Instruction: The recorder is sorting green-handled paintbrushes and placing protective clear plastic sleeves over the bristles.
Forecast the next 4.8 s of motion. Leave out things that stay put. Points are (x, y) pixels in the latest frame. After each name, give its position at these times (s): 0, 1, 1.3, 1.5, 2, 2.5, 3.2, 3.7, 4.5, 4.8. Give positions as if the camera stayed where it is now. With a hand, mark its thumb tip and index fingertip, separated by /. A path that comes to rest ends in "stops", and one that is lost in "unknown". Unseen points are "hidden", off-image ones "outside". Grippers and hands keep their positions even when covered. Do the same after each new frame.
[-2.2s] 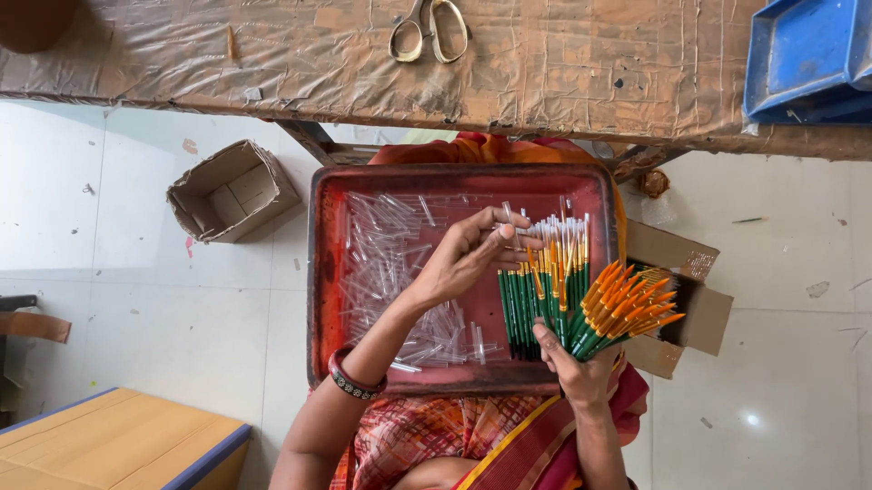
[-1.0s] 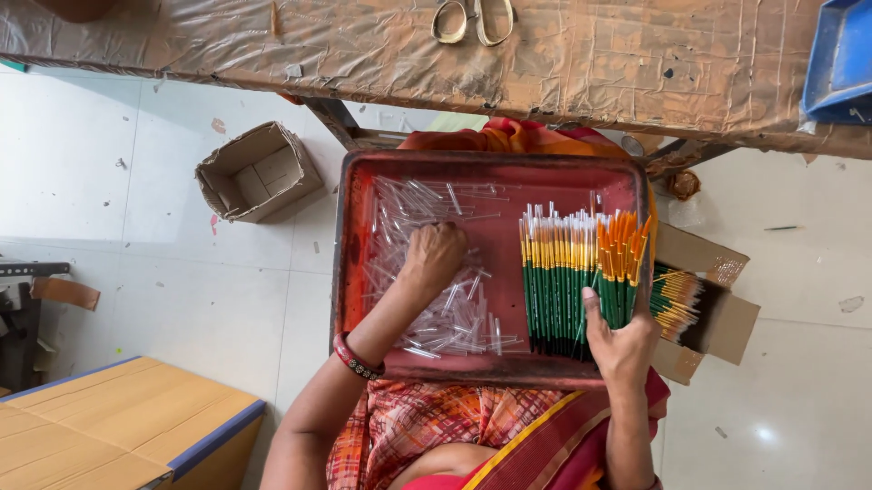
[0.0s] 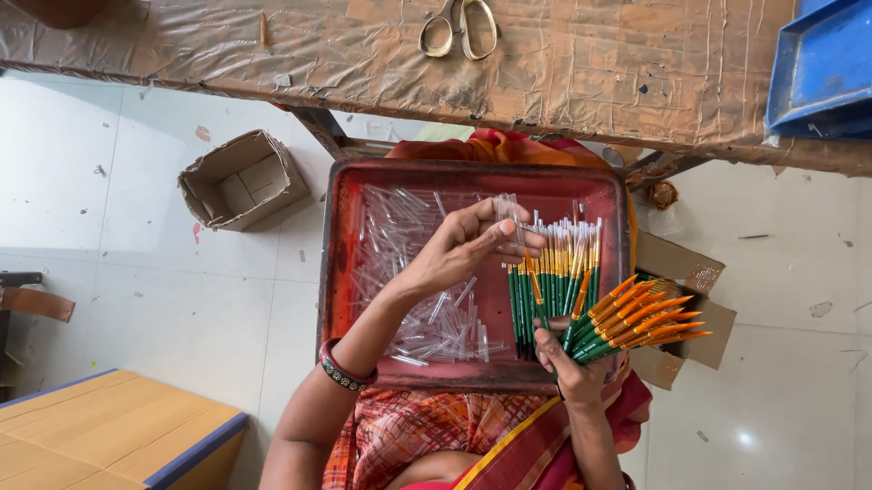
bunch of green-handled paintbrushes: (616, 327) (623, 315) (625, 327) (596, 319) (625, 308) (622, 326) (621, 298) (616, 300) (612, 322) (577, 317)
small handful of clear plastic sleeves: (508, 218) (531, 228) (528, 233) (530, 255) (541, 242) (536, 256) hidden hidden hidden hidden
left hand: (505, 222)/(525, 223) (525, 238)/(544, 230) (526, 240)/(541, 241) (541, 259)/(539, 257) (542, 250)/(551, 241) (544, 253)/(540, 258) (444, 278)/(442, 280) (449, 264)/(450, 267) (509, 229)/(524, 229) (525, 254)/(521, 247)
right hand: (545, 331)/(548, 326) (565, 326)/(565, 316) (557, 337)/(562, 327) (552, 325)/(556, 319) (572, 319)/(576, 312) (556, 332)/(566, 326) (585, 301)/(617, 278) (563, 308)/(565, 303) (551, 331)/(549, 323) (552, 322)/(556, 326)

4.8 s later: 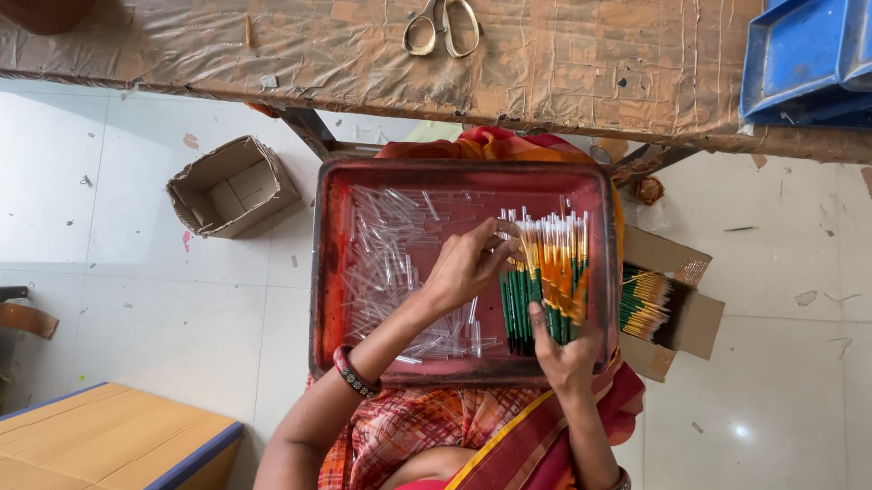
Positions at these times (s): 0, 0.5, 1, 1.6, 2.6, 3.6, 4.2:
bunch of green-handled paintbrushes: (563, 306) (593, 305) (590, 312) (602, 289) (590, 303) (607, 315) (618, 287)
left hand: (510, 245)/(506, 238) (502, 228)/(520, 227) (518, 249)/(520, 249) (538, 275)/(546, 260) (523, 250)/(530, 241) (532, 251)/(536, 258) (467, 294)/(459, 295)
right hand: (539, 312)/(543, 317) (541, 321)/(544, 314) (535, 323)/(537, 318) (541, 298)/(543, 288) (547, 306)/(556, 306) (542, 325)/(551, 318) (573, 294)/(566, 293)

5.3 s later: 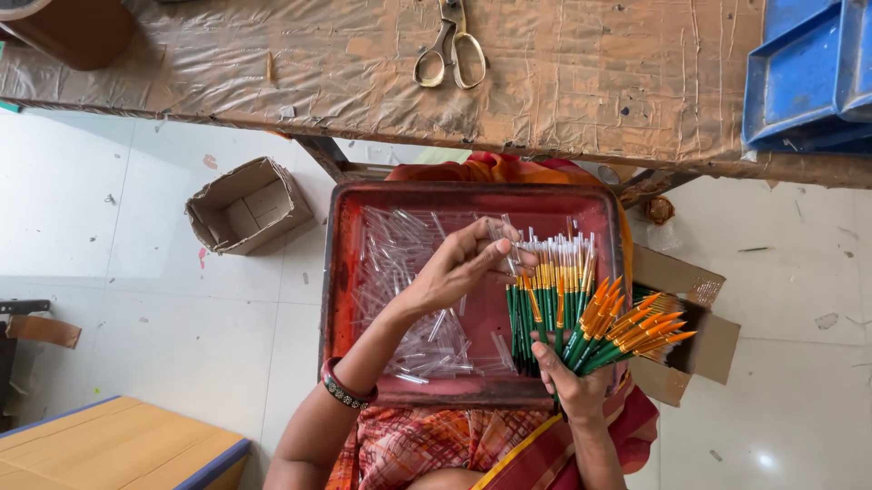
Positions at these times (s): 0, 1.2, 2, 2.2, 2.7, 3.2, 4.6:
bunch of green-handled paintbrushes: (610, 338) (606, 336) (607, 298) (602, 299) (592, 319) (583, 302) (591, 347)
left hand: (504, 244)/(517, 243) (514, 256)/(528, 260) (488, 301)/(494, 307) (481, 291)/(487, 290) (498, 233)/(519, 231) (524, 302)/(517, 281) (503, 267)/(516, 256)
right hand: (543, 344)/(545, 339) (548, 342)/(547, 336) (569, 312)/(566, 297) (562, 318)/(553, 314) (541, 341)/(541, 334) (571, 318)/(583, 321) (541, 353)/(536, 348)

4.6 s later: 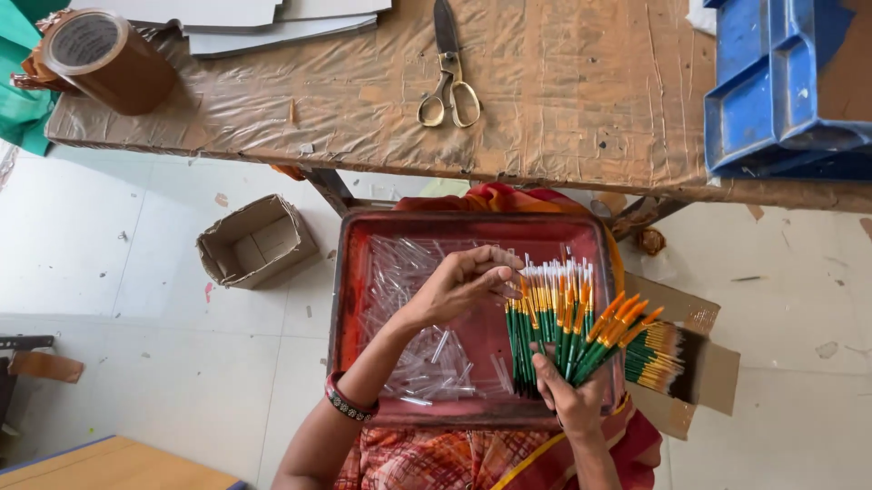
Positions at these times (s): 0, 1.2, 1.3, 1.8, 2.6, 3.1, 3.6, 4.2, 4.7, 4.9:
bunch of green-handled paintbrushes: (589, 346) (581, 325) (589, 334) (576, 330) (583, 335) (587, 308) (578, 308) (578, 329) (582, 306) (601, 314)
left hand: (505, 271)/(517, 263) (511, 251)/(528, 240) (507, 243)/(523, 233) (538, 294)/(538, 274) (514, 260)/(530, 258) (453, 257)/(456, 253) (447, 279)/(447, 277) (505, 257)/(521, 258) (527, 304)/(518, 290) (520, 302)/(517, 294)
right hand: (543, 354)/(538, 349) (548, 350)/(544, 344) (547, 354)/(545, 348) (557, 343)/(554, 342) (543, 353)/(541, 348) (572, 323)/(583, 319) (558, 331)/(545, 321) (541, 355)/(535, 353) (570, 324)/(575, 321) (578, 332)/(569, 324)

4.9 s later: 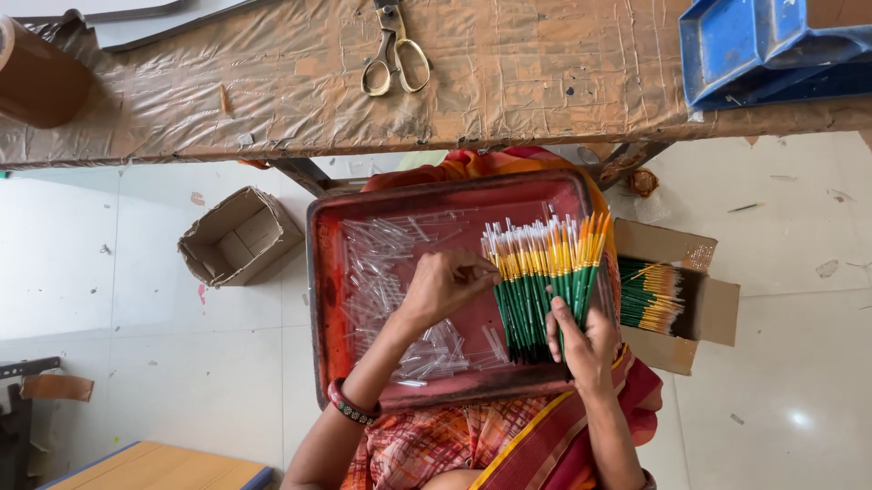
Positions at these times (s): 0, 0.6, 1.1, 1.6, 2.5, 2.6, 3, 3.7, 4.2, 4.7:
bunch of green-handled paintbrushes: (579, 279) (551, 303) (576, 276) (560, 280) (550, 287) (566, 277) (575, 277) (552, 301) (574, 282) (554, 301)
left hand: (492, 277)/(490, 268) (469, 240)/(483, 245) (438, 225)/(436, 221) (462, 260)/(459, 251) (505, 284)/(498, 286) (494, 307)/(497, 309) (470, 303)/(477, 307) (481, 250)/(496, 244) (506, 272)/(501, 258) (493, 251)/(507, 250)
right hand: (556, 301)/(548, 293) (521, 333)/(515, 331) (555, 295)/(561, 288) (536, 307)/(523, 300) (531, 308)/(532, 304) (547, 296)/(553, 291) (553, 298)/(544, 280) (529, 325)/(514, 328) (555, 305)/(546, 295) (534, 328)/(525, 320)

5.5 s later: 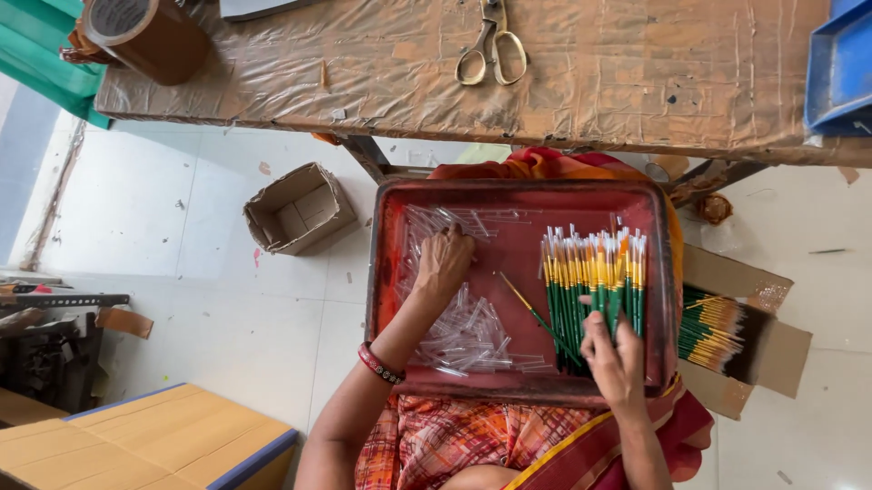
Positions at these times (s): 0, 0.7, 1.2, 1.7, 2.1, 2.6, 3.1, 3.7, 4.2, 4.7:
bunch of green-handled paintbrushes: (617, 297) (576, 302) (607, 328) (608, 322) (616, 312) (608, 336) (637, 307) (595, 305) (611, 335) (626, 310)
green-handled paintbrush: hidden hidden (574, 323) (588, 320) (577, 327) (519, 318) stops
left hand: (456, 251)/(455, 250) (512, 269)/(508, 255) (537, 236)/(557, 233) (564, 269)/(559, 259) (567, 282)/(570, 272) (546, 246)/(567, 247) (487, 251)/(488, 243) (533, 276)/(536, 270) (554, 255)/(571, 256) (506, 290)/(491, 286)
right hand: (600, 317)/(584, 304) (562, 323)/(555, 311) (581, 349)/(566, 342) (582, 338)/(570, 329) (612, 333)/(594, 321) (581, 353)/(569, 341) (617, 321)/(616, 304) (587, 328)/(573, 313) (582, 347)/(564, 339) (601, 317)/(605, 310)

